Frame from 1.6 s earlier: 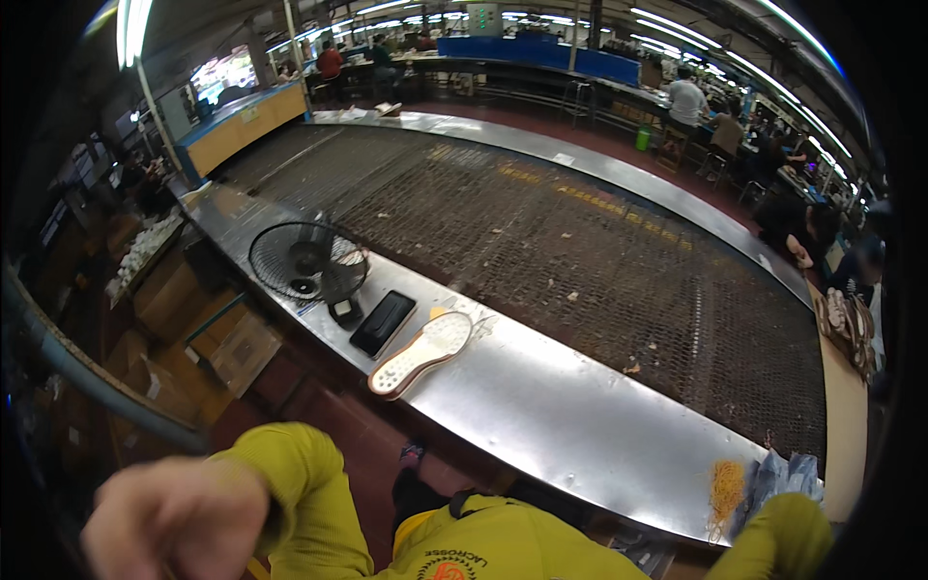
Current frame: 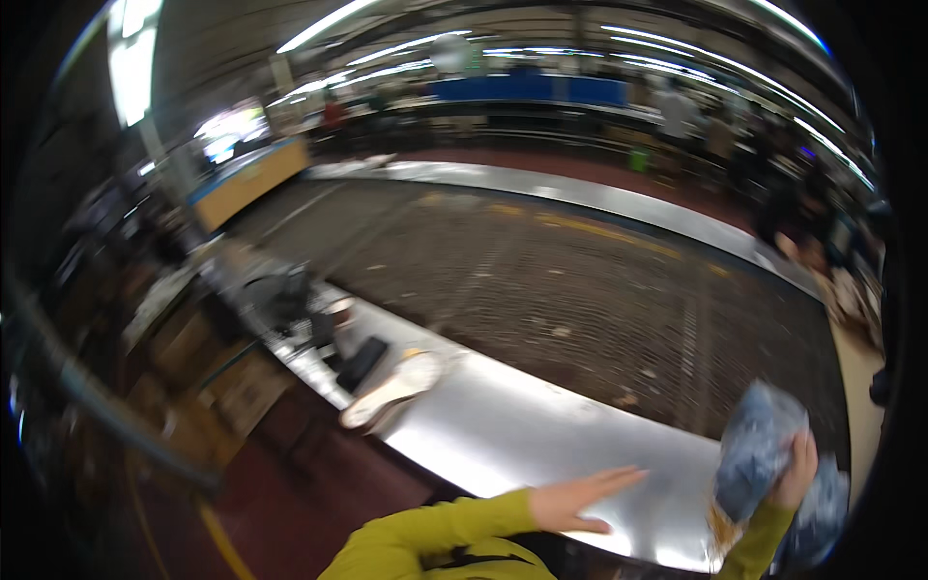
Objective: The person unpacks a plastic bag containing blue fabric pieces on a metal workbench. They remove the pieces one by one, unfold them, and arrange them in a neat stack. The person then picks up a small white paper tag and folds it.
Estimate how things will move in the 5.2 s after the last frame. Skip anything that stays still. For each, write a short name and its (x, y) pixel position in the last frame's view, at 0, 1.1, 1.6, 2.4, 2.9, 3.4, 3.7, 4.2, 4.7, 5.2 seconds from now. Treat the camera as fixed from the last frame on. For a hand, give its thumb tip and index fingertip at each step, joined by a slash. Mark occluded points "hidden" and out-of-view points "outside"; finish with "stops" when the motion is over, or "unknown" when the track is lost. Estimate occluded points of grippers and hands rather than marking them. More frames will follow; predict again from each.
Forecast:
clear plastic bag: (757, 449) (536, 422) (514, 450) (516, 430) (520, 422) (510, 420) (511, 419) (512, 417) (485, 395) (485, 358)
bundle of blue fabric pieces: (757, 452) (564, 428) (553, 433) (552, 431) (554, 430) (545, 429) (542, 426) (540, 421) (521, 407) (530, 405)
left hand: (605, 534)/(636, 471) (555, 469)/(537, 444) (559, 460)/(565, 446) (554, 464)/(548, 460) (554, 472)/(548, 467) (557, 475)/(552, 468) (559, 476)/(563, 464) (551, 459)/(556, 425) (477, 419)/(478, 411) (485, 407)/(495, 403)
right hand: (802, 427)/(790, 422) (572, 460)/(574, 455) (571, 460)/(572, 452) (561, 466)/(558, 458) (571, 476)/(574, 473) (549, 479)/(541, 459) (574, 456)/(575, 456) (580, 465)/(582, 455) (586, 424)/(596, 402) (554, 484)/(542, 481)

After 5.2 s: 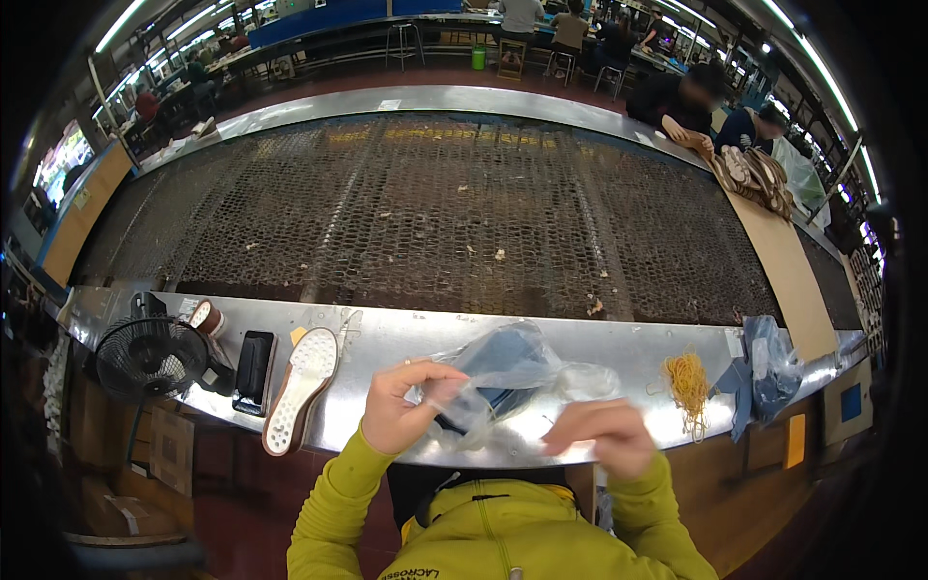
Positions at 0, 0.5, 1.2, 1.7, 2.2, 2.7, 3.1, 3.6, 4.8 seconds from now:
clear plastic bag: (500, 380) (482, 379) (476, 378) (516, 384) (551, 422) stops
bundle of blue fabric pieces: (499, 367) (469, 374) (626, 330) (611, 328) (494, 377) (525, 382) (506, 392) (505, 384) (516, 400)
white paper tag: hidden hidden (690, 329) (696, 315) (558, 380) (571, 383) (547, 389) (541, 386) (557, 416)
yellow rubber band: hidden hidden (661, 314) (650, 303) (524, 379) (537, 390) (520, 399) (518, 392) (581, 359)
left hand: (446, 389)/(456, 380) (392, 400)/(365, 354) (349, 351)/(352, 354) (506, 424)/(496, 406) (454, 393)/(450, 364) (472, 390)/(459, 363) (440, 374)/(421, 358) (502, 424)/(508, 370) (496, 434)/(518, 409)
right hand: (578, 449)/(561, 449) (462, 414)/(456, 387) (687, 319)/(664, 295) (683, 305)/(658, 281) (536, 384)/(532, 370) (589, 378)/(624, 342) (598, 375)/(622, 352) (519, 405)/(525, 407) (625, 326)/(621, 330)

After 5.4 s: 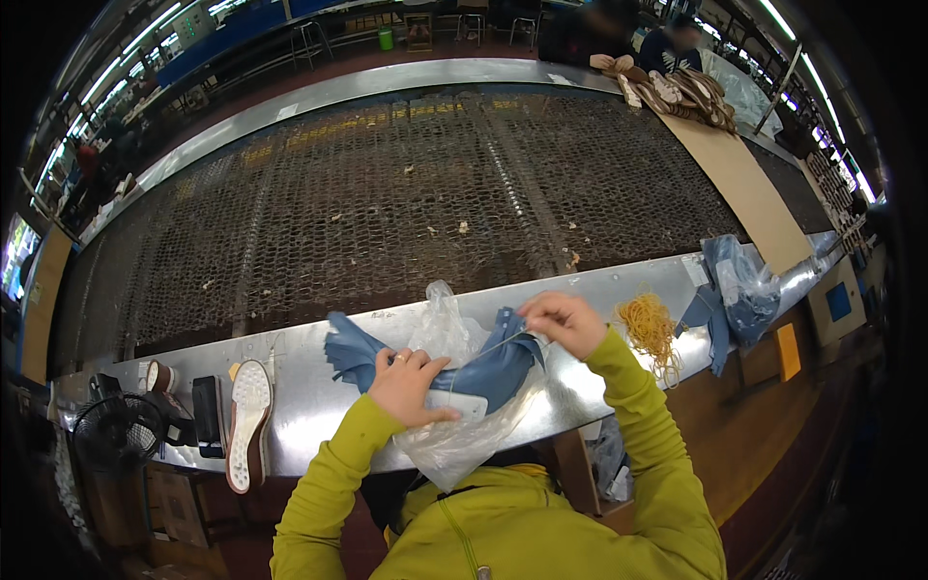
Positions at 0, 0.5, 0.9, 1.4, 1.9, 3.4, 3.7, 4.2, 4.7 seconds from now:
clear plastic bag: (464, 435) (464, 435) (464, 435) (464, 435) (464, 435) (464, 435) (474, 426) (513, 359) (619, 303)
bundle of blue fabric pieces: (447, 377) (456, 391) (430, 370) (423, 383) (425, 385) (425, 385) (429, 377) (425, 367) (409, 373)
white paper tag: (458, 407) (458, 407) (458, 407) (458, 407) (496, 394) (631, 350) stops
yellow rubber band: (493, 348) (556, 310) (662, 301) hidden hidden hidden hidden hidden hidden
left hand: (451, 422)/(444, 367) (466, 427)/(457, 383) (454, 412)/(433, 347) (443, 430)/(418, 377) (449, 448)/(431, 409) (492, 459)/(495, 429) (454, 406)/(424, 352) (452, 403)/(407, 344) (422, 417)/(384, 359)
right hand: (531, 320)/(527, 327) (598, 263)/(594, 271) (662, 298)/(665, 299) (577, 346)/(581, 338) (518, 367)/(515, 368) (520, 412)/(525, 382) (493, 401)/(497, 394) (561, 349)/(559, 345) (712, 276)/(714, 267)

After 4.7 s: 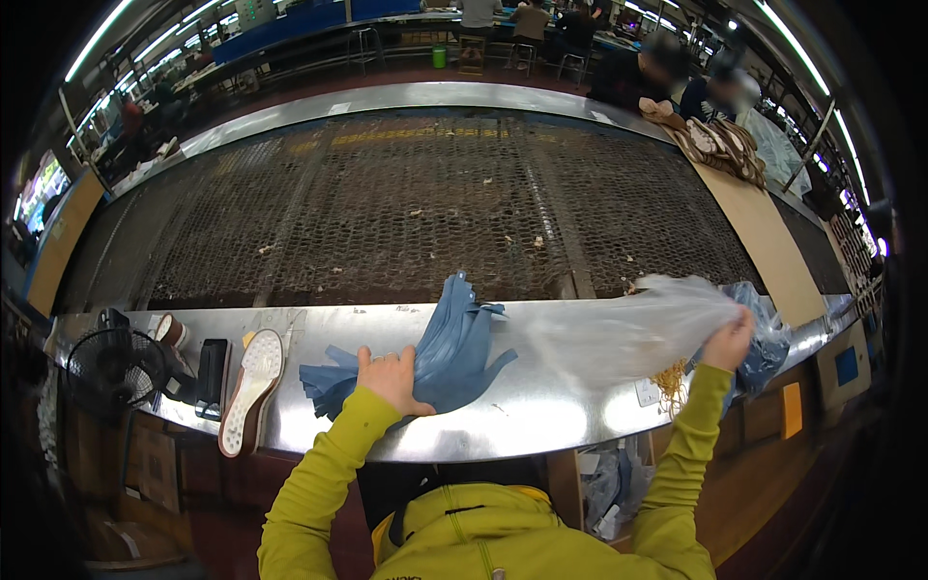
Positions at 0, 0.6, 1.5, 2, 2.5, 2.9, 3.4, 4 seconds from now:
clear plastic bag: (638, 331) (368, 404) (287, 393) (272, 394) stops
bundle of blue fabric pieces: (428, 370) (339, 415) (339, 415) (339, 415) (377, 392) (399, 386) (406, 393) (420, 399)
white shoe sole with brown edge: (251, 391) (251, 391) (244, 347) (257, 363) (249, 362) stops
left hand: (432, 416)/(405, 354) (379, 453)/(355, 386) (276, 385)/(267, 373) (238, 417)/(222, 395) (426, 420)/(393, 354) (437, 393)/(389, 330) (473, 392)/(422, 361) (463, 380)/(425, 345)
right hand: (727, 316)/(730, 308) (409, 451)/(388, 438) (273, 355)/(232, 341) (289, 379)/(246, 347) (433, 402)/(398, 347) (453, 431)/(466, 402) (450, 436)/(459, 392) (489, 405)/(500, 356)

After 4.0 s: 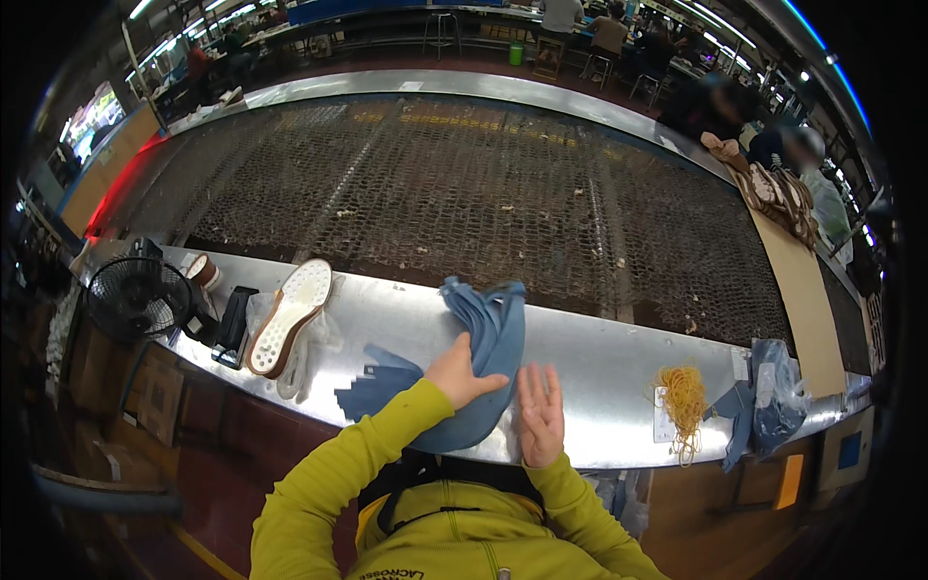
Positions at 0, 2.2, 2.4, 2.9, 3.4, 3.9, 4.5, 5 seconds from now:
bundle of blue fabric pieces: (457, 389) (467, 340) (480, 333) stops
curved blue fabric piece: hidden (482, 357) (501, 357) (435, 399) (450, 402) (456, 403) (467, 407) (467, 407)
left hand: (504, 379)/(472, 337) (470, 430)/(461, 384) (502, 436)/(496, 382) (431, 396)/(436, 370) (387, 414)/(375, 387) (347, 371)/(340, 357) (364, 378)/(361, 360) (364, 388)/(363, 384)
right hand: (525, 409)/(544, 363) (537, 370)/(549, 345) (545, 366)/(560, 344) (469, 414)/(483, 382) (496, 417)/(512, 406) (515, 421)/(536, 408) (555, 360)/(565, 339) (551, 367)/(561, 363)

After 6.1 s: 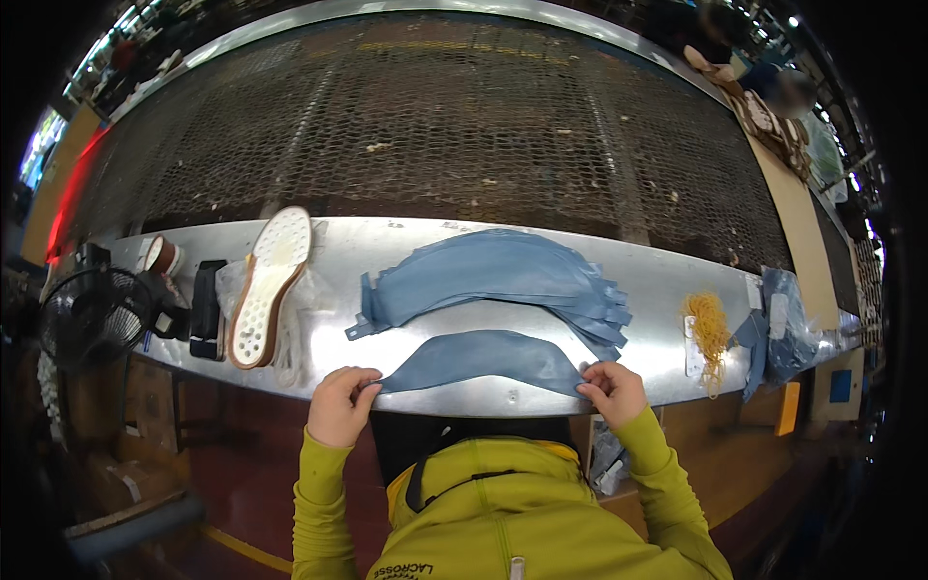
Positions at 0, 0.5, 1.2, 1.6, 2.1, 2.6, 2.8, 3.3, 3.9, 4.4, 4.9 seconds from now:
curved blue fabric piece: (483, 354) (478, 354) (506, 341) (504, 340) (494, 344) (494, 344) (494, 344) (494, 344) hidden hidden hidden
curved blue fabric piece: hidden hidden hidden hidden hidden (450, 282) (461, 297) (474, 304) (494, 341) (511, 346) (507, 347)
left hand: (377, 389)/(374, 380) (381, 396)/(368, 385) (384, 391)/(377, 379) (392, 388)/(378, 386) (398, 349)/(364, 322) (361, 331)/(345, 308) (381, 351)/(355, 326) (390, 359)/(350, 327) (390, 381)/(378, 361) (398, 387)/(393, 371) (415, 395)/(410, 371)
right hand: (578, 388)/(588, 378) (583, 397)/(593, 385) (589, 386)/(600, 364) (602, 373)/(604, 371) (613, 357)/(622, 343) (537, 293)/(551, 275) (550, 290)/(560, 279) (576, 293)/(576, 283) (576, 353)/(575, 335) (598, 392)/(605, 370) (597, 392)/(607, 367)

